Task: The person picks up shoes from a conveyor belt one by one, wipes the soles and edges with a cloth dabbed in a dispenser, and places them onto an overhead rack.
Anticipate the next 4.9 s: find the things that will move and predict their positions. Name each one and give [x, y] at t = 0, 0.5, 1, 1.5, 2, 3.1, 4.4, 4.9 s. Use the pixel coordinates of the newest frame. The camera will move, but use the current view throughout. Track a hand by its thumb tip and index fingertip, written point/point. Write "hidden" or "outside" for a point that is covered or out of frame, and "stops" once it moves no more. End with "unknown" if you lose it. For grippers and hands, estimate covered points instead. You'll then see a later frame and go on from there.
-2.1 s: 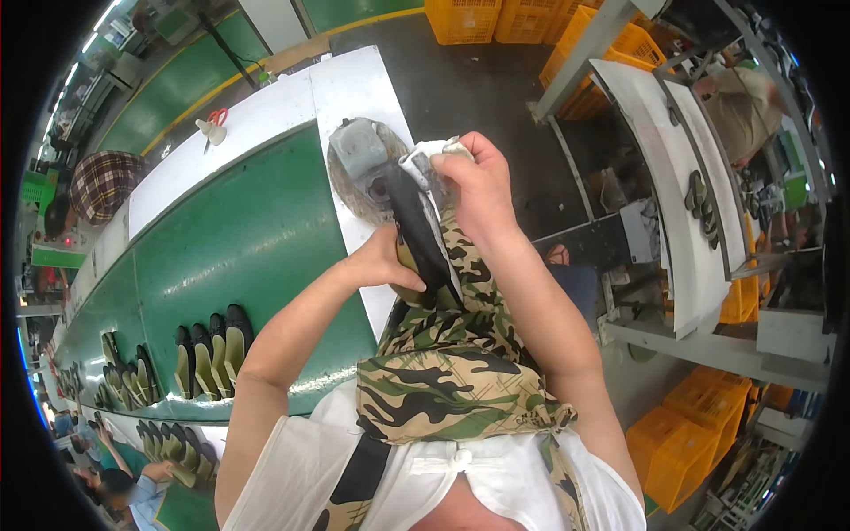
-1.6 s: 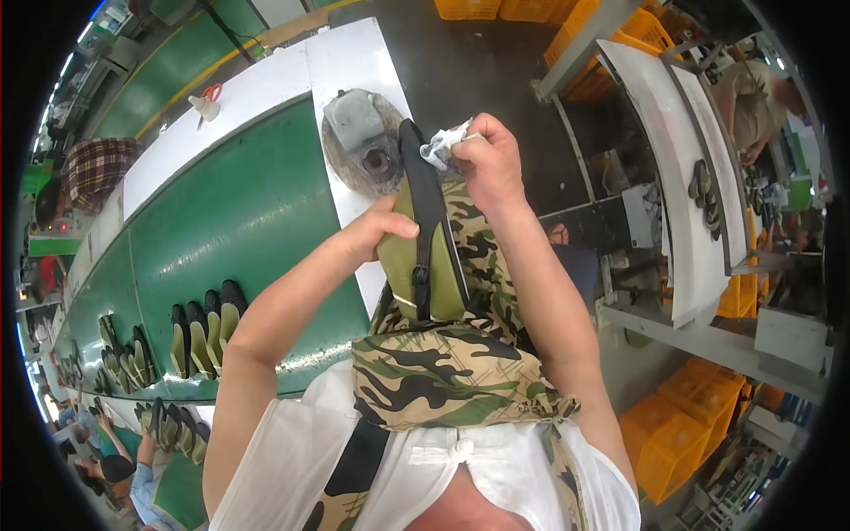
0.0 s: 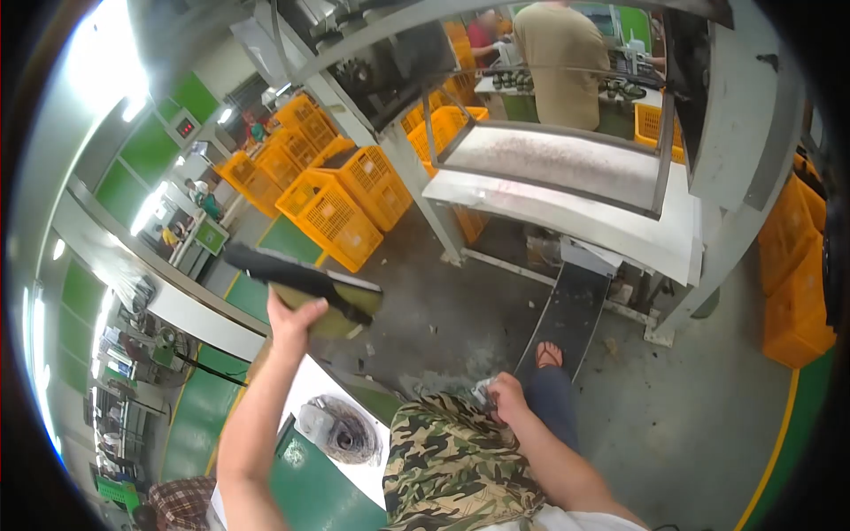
white wiping cloth: [483, 392] [487, 384] [488, 379] [483, 382] [486, 395] [490, 407] [453, 378] [336, 436]
olive and black shoe: [308, 288] outside hidden hidden hidden hidden hidden hidden
left hand: [323, 303]/[297, 268] outside outside [483, 363]/[505, 189] [220, 510]/[159, 479] outside/[166, 527] outside outside
right hand: [490, 389]/[496, 387] [492, 381]/[497, 380] [493, 378]/[497, 377] [488, 379]/[494, 377] [491, 391]/[497, 389] [493, 401]/[496, 399] [456, 372]/[453, 370] [340, 432]/[340, 431]

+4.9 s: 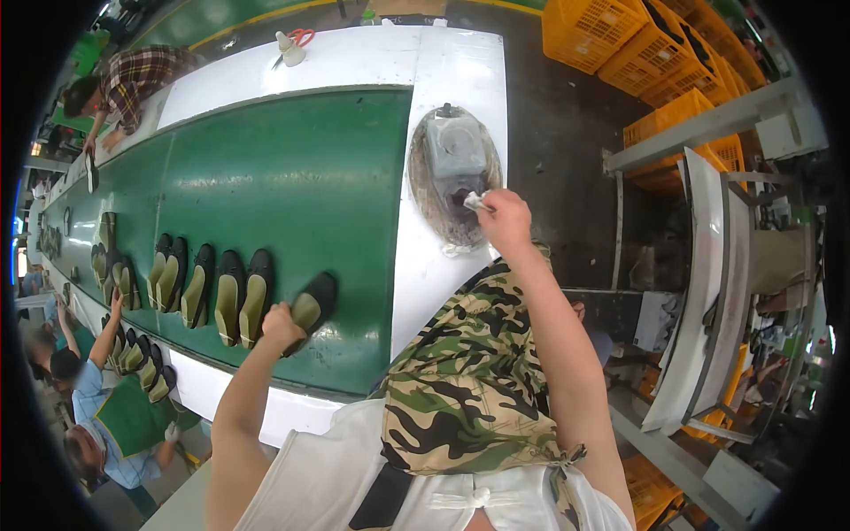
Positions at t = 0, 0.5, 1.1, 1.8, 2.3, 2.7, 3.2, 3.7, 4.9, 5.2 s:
white wiping cloth: [474, 202] [455, 199] [479, 212] [512, 257] [544, 273] [579, 223] [573, 273] [612, 339] [620, 321] [628, 326]
olive and black shoe: [308, 312] [316, 310] [349, 237] [447, 312] [485, 287] [499, 317] [520, 315] [557, 283] [796, 247] [783, 247]
left hand: [304, 336]/[287, 310] [311, 337]/[299, 314] [378, 269]/[372, 228] [461, 304]/[467, 252] [474, 321]/[483, 273] [470, 364]/[503, 302] [501, 318]/[523, 285] [551, 261]/[560, 247] [780, 254]/[797, 228] [775, 243]/[788, 229]
right hand: [485, 206]/[486, 205] [465, 203]/[463, 205] [488, 217]/[491, 215] [515, 260]/[520, 251] [548, 270]/[557, 259] [581, 228]/[591, 231] [579, 281]/[592, 284] [612, 346]/[621, 343] [623, 324]/[621, 327] [630, 329]/[628, 329]

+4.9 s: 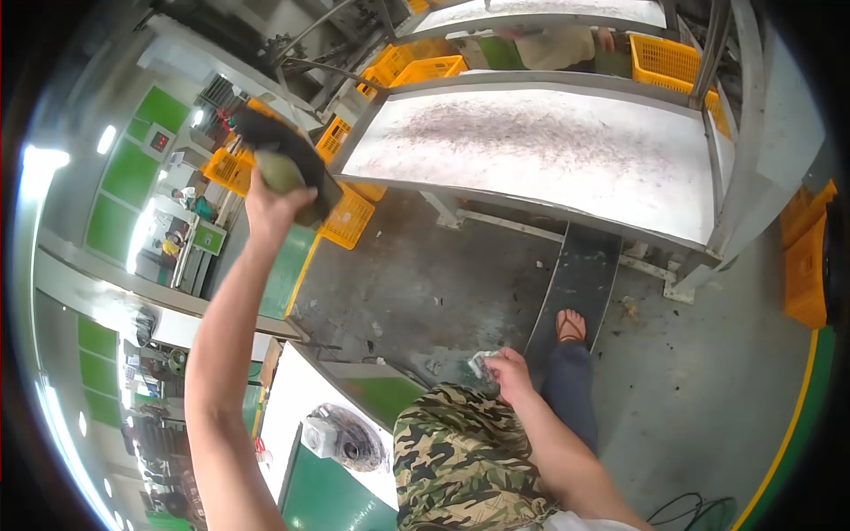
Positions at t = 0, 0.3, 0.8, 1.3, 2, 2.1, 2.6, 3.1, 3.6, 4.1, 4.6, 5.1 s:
white wiping cloth: [482, 362] [488, 356] [487, 360] [486, 370] [405, 398] [396, 406] [342, 452] [319, 460] [282, 441] [322, 447] [396, 444] [429, 368]
olive and black shoe: [288, 166] [368, 109] [339, 131] stops
olive and black shoe: outside outside outside outside outside outside [288, 510] [288, 504] [296, 497] [302, 494] [330, 445] [310, 341]
left hand: [312, 191]/[279, 164] [366, 130]/[348, 104] [339, 387]/[331, 361] outside outside outside/[336, 528] [354, 504]/[330, 482] [350, 493]/[325, 474] [348, 504]/[340, 476] [327, 492]/[340, 466] [335, 446]/[348, 422] [337, 368]/[325, 341]
right hand: [487, 359]/[494, 358] [493, 353]/[498, 352] [494, 356]/[501, 355] [488, 363]/[488, 362] [406, 391]/[408, 389] [394, 399]/[397, 396] [340, 452]/[345, 446] [316, 458]/[323, 454] [282, 441]/[288, 438] [326, 447]/[329, 443] [401, 447]/[408, 441] [437, 364]/[438, 358]

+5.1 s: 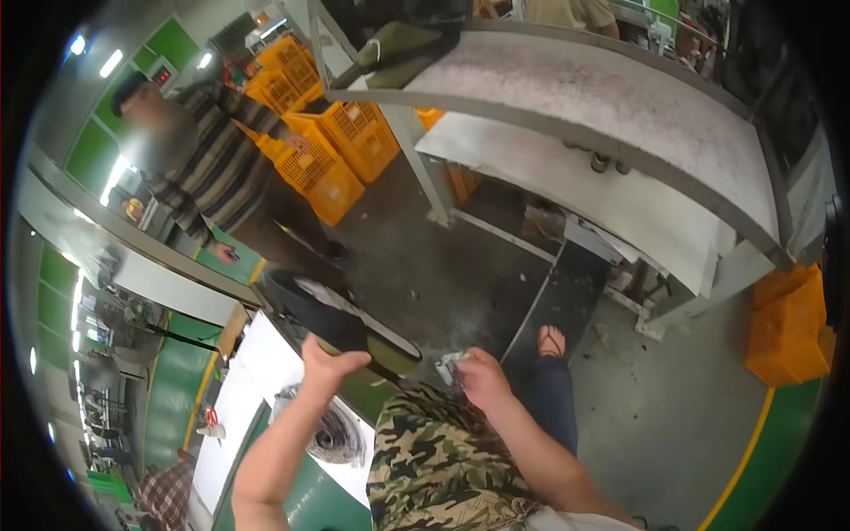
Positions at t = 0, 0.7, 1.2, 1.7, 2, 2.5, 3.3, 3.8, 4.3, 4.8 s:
white wiping cloth: [450, 366] [484, 349] [443, 403] [343, 452] [337, 455] [336, 444] [319, 465] [316, 463] [294, 444] [336, 471]
olive and black shoe: [343, 325] [483, 30] [443, 16] hidden hidden hidden hidden hidden hidden hidden
olive and black shoe: outside outside outside outside outside [264, 513] [278, 518] [291, 502] [291, 521] [288, 498]
left hand: [366, 359]/[351, 326] [487, 32]/outside [306, 511]/[286, 503] outside outside [311, 507]/[291, 487] [321, 495]/[301, 472] [340, 485]/[316, 465] [329, 515]/[337, 478] [309, 477]/[324, 455]
right hand: [460, 363]/[460, 357] [490, 346]/[499, 345] [451, 398]/[454, 394] [340, 446]/[343, 444] [336, 449]/[338, 446] [335, 441]/[341, 438] [317, 463]/[322, 458] [314, 463]/[320, 456] [296, 443]/[305, 440] [342, 471]/[348, 465]

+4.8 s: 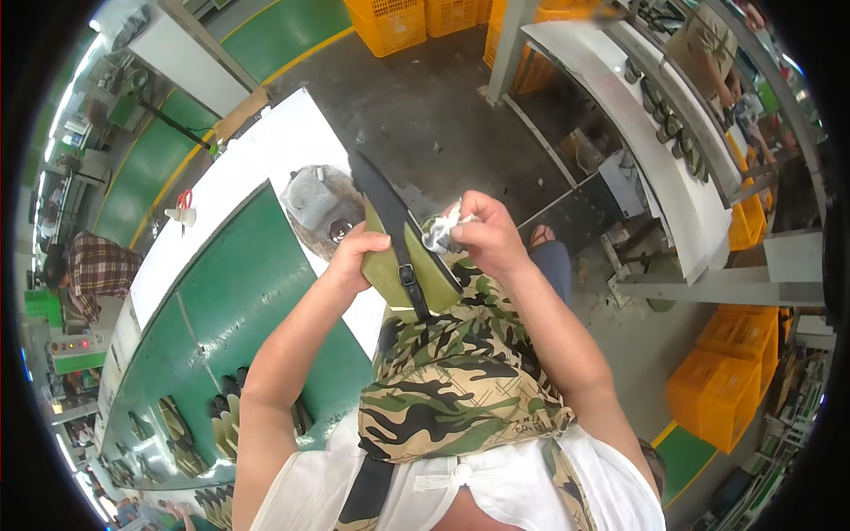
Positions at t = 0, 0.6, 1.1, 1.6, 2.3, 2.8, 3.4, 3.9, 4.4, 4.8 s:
white wiping cloth: [445, 231] [517, 205] [531, 218] [530, 219] [528, 221] [473, 213] [490, 204] [491, 164] [493, 157] [514, 234]
olive and black shoe: [402, 242] [449, 129] hidden hidden hidden hidden hidden hidden hidden hidden
olive and black shoe: [277, 385] [277, 385] [277, 385] [277, 385] [298, 383] [312, 298] [420, 239] [462, 217] [477, 250] [477, 224]
left hand: [385, 240]/[405, 221] [436, 150]/[425, 113] unknown
right hand: [455, 232]/[469, 226] [524, 208]/[525, 202] [535, 216]/[539, 218] unknown

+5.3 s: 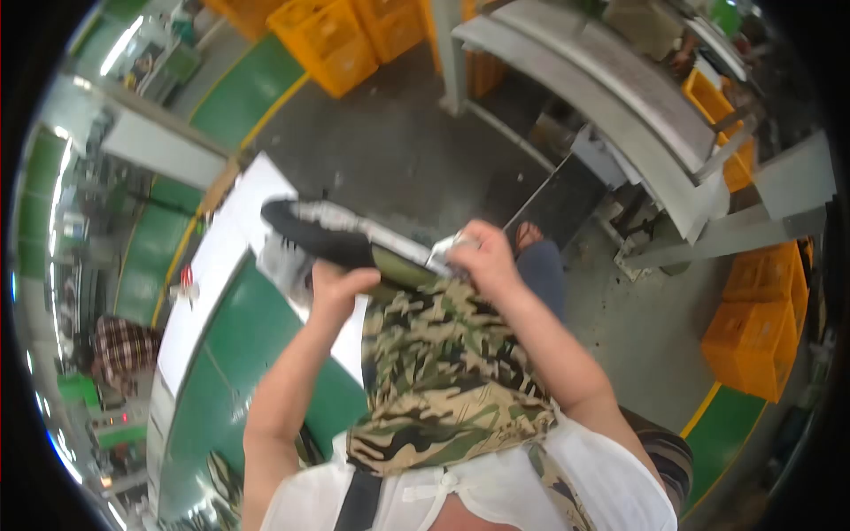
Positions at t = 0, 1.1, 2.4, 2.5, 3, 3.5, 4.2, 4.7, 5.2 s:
white wiping cloth: [449, 251] [510, 223] [507, 230] [501, 229] [443, 236] [407, 244] [383, 256] [372, 190] [410, 241]
olive and black shoe: [280, 435] [280, 435] [280, 435] [280, 435] [303, 422] [252, 366] [331, 314] [368, 295] [379, 289]
right hand: [448, 251]/[457, 248] [515, 218]/[523, 222] [515, 221]/[515, 220] [509, 221]/[509, 220] [450, 226]/[449, 225] [409, 238]/[414, 236] [383, 249]/[392, 245] [375, 185]/[387, 178] [419, 238]/[431, 233]

